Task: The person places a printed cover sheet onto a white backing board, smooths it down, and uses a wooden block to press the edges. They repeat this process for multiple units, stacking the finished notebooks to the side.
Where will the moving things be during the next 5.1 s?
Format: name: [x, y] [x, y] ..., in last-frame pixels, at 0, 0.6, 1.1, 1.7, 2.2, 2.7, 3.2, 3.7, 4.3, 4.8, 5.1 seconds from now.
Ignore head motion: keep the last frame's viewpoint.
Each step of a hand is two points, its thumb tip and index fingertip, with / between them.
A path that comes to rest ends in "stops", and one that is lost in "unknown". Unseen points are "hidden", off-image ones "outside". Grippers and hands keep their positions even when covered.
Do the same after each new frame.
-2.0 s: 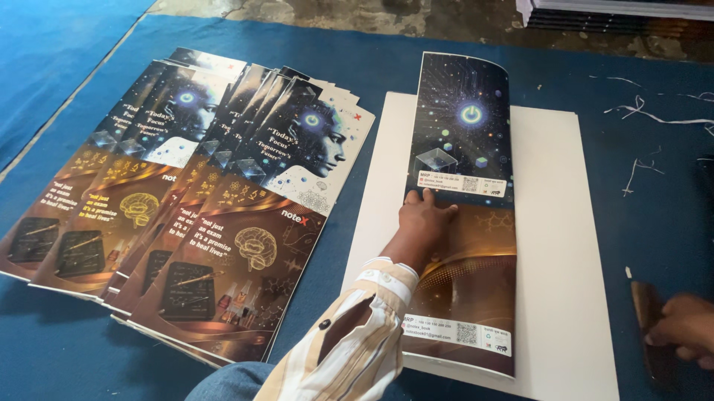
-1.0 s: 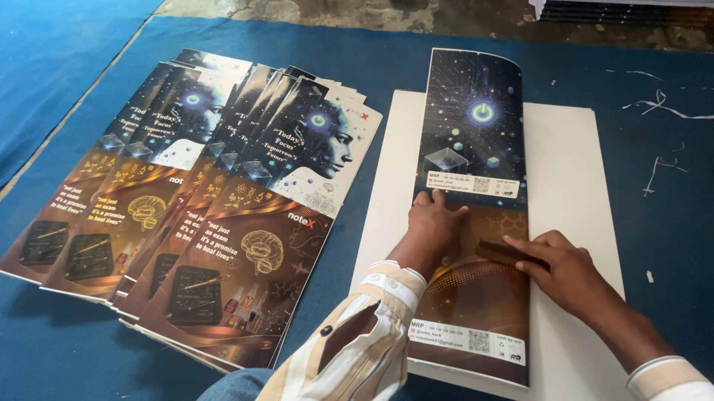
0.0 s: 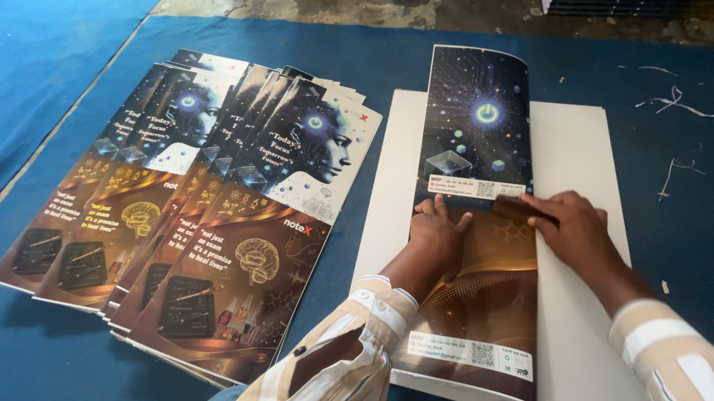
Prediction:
dark wooden block: [527, 212] [526, 191] [525, 172] [526, 148] [527, 127] [529, 110] [534, 102] [536, 99] [530, 114] [529, 145] [527, 155]
left hand: [442, 284]/[469, 212] [442, 283]/[469, 211] [445, 282]/[469, 210] [445, 277]/[469, 207] [444, 277]/[468, 208] [447, 253]/[467, 210] [450, 255]/[468, 210] [449, 268]/[466, 211] [448, 282]/[468, 211] stops
right hand: [530, 222]/[522, 198] [529, 199]/[522, 178] [529, 181]/[526, 160] [529, 156]/[527, 137] [530, 136]/[529, 117] [531, 120]/[531, 101] [533, 111]/[542, 93] [535, 110]/[544, 94] [529, 125]/[534, 106] [527, 153]/[529, 132] [528, 165]/[527, 143]

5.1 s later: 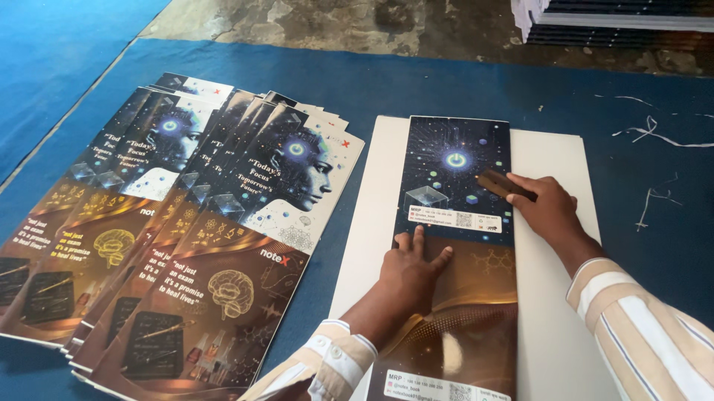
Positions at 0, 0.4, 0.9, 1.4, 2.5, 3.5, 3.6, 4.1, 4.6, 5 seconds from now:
dark wooden block: [508, 188] [506, 208] [504, 233] [507, 258] [504, 333] [504, 399] outside outside outside [650, 362]
printed notebook cover sheet: [455, 242] [454, 245] [454, 246] [457, 255] stops
left hand: [425, 322]/[451, 248] [423, 324]/[447, 245] [425, 321]/[433, 239] [427, 325]/[434, 242] [425, 322]/[429, 241] [421, 324]/[429, 242] [423, 324]/[429, 242] [424, 324]/[431, 243] [423, 319]/[433, 243] [426, 322]/[433, 265]
right hand: [509, 199]/[508, 177] [507, 217]/[505, 193] [506, 244]/[503, 216] [508, 271]/[503, 242] [504, 342]/[497, 309] outside/[490, 379] outside/[488, 389] outside outside [643, 364]/[666, 339]

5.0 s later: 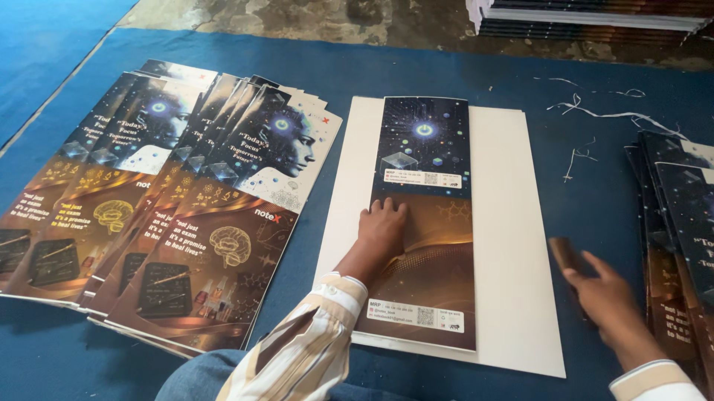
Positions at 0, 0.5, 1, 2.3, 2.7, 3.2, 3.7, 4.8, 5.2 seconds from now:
dark wooden block: [571, 271] [596, 287] [595, 287] [587, 283] stops
printed notebook cover sheet: [423, 203] [422, 206] [419, 207] [316, 183] [250, 188] [204, 201] [188, 204] [191, 199] [191, 199]
printed notebook cover sheet: [495, 223] [495, 223] [495, 223] [495, 223] [495, 223] [443, 227] [443, 227] [451, 231] [469, 231]
left hand: [399, 255]/[403, 208] [465, 240]/[449, 229] [472, 271]/[455, 238] [261, 196]/[270, 187] [172, 219]/[176, 207] [117, 229]/[118, 221] [109, 236]/[101, 222] [350, 231]/[340, 226] [369, 234]/[357, 216]
right hand: [566, 271]/[584, 254] [589, 292]/[608, 288] [561, 277]/[576, 264] [532, 281]/[559, 280] [521, 286]/[565, 284] [530, 284]/[558, 289] [537, 272]/[555, 267] [592, 259]/[578, 266] [585, 263]/[598, 265]

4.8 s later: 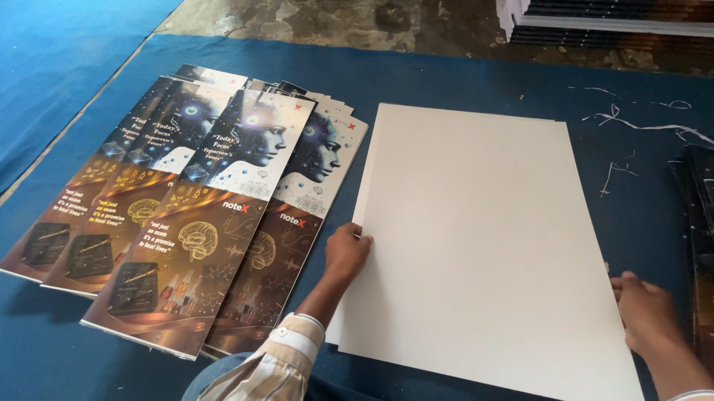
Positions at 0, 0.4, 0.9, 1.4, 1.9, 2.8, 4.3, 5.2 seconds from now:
printed notebook cover sheet: [474, 242] [495, 244] [503, 243] [490, 241] [487, 232] [465, 224] [459, 223] [457, 222]
left hand: [369, 237]/[359, 230] [389, 240]/[377, 221] [397, 239]/[386, 220] [403, 241]/[392, 222] [405, 238]/[394, 219] [394, 237]/[393, 218] [395, 231]/[393, 225] [396, 230]/[398, 224]
right hand: [628, 278]/[612, 285] [620, 282]/[635, 285] [630, 257]/[640, 265] [549, 226]/[561, 226] [496, 233]/[497, 209] [456, 230]/[461, 194] [437, 233]/[454, 197] [435, 233]/[451, 198]

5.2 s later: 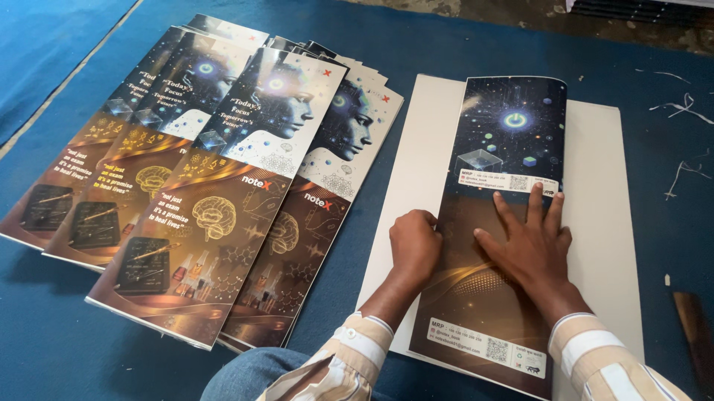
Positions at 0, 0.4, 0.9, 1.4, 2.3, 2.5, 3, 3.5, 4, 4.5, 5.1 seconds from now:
dark wooden block: [696, 338] [696, 338] [696, 338] [696, 338] [696, 338] [696, 338] [696, 338] [692, 337] [688, 336] [621, 252] [560, 241]
left hand: [434, 229]/[436, 222] [433, 231]/[435, 223] [434, 229]/[436, 221] [451, 233]/[451, 222] [458, 243]/[478, 176] [457, 244]/[484, 177] [462, 242]/[491, 172] [454, 240]/[491, 182] [457, 242]/[494, 180] stops
right hand: [476, 234]/[497, 196] [478, 234]/[498, 197] [477, 234]/[497, 198] [475, 232]/[496, 196] [474, 234]/[491, 197] [473, 233]/[491, 194] [472, 236]/[492, 196] [584, 248]/[586, 226] [670, 331]/[701, 336] [604, 256]/[595, 229] [541, 262]/[525, 233]

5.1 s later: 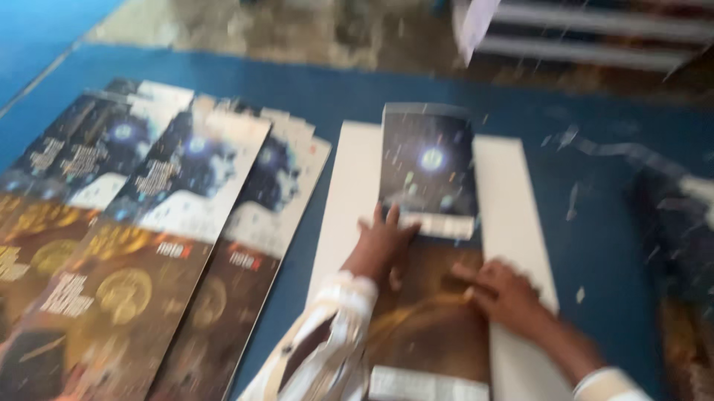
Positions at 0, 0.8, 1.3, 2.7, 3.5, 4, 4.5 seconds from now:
dark wooden block: [480, 278] [479, 279] [479, 274] [479, 240] [479, 213] [477, 194] [478, 174]
right hand: [472, 298]/[454, 271] [472, 288]/[463, 264] [472, 282]/[463, 258] [471, 251]/[466, 227] [473, 226]/[468, 206] [473, 206]/[470, 188] [476, 188]/[474, 170]

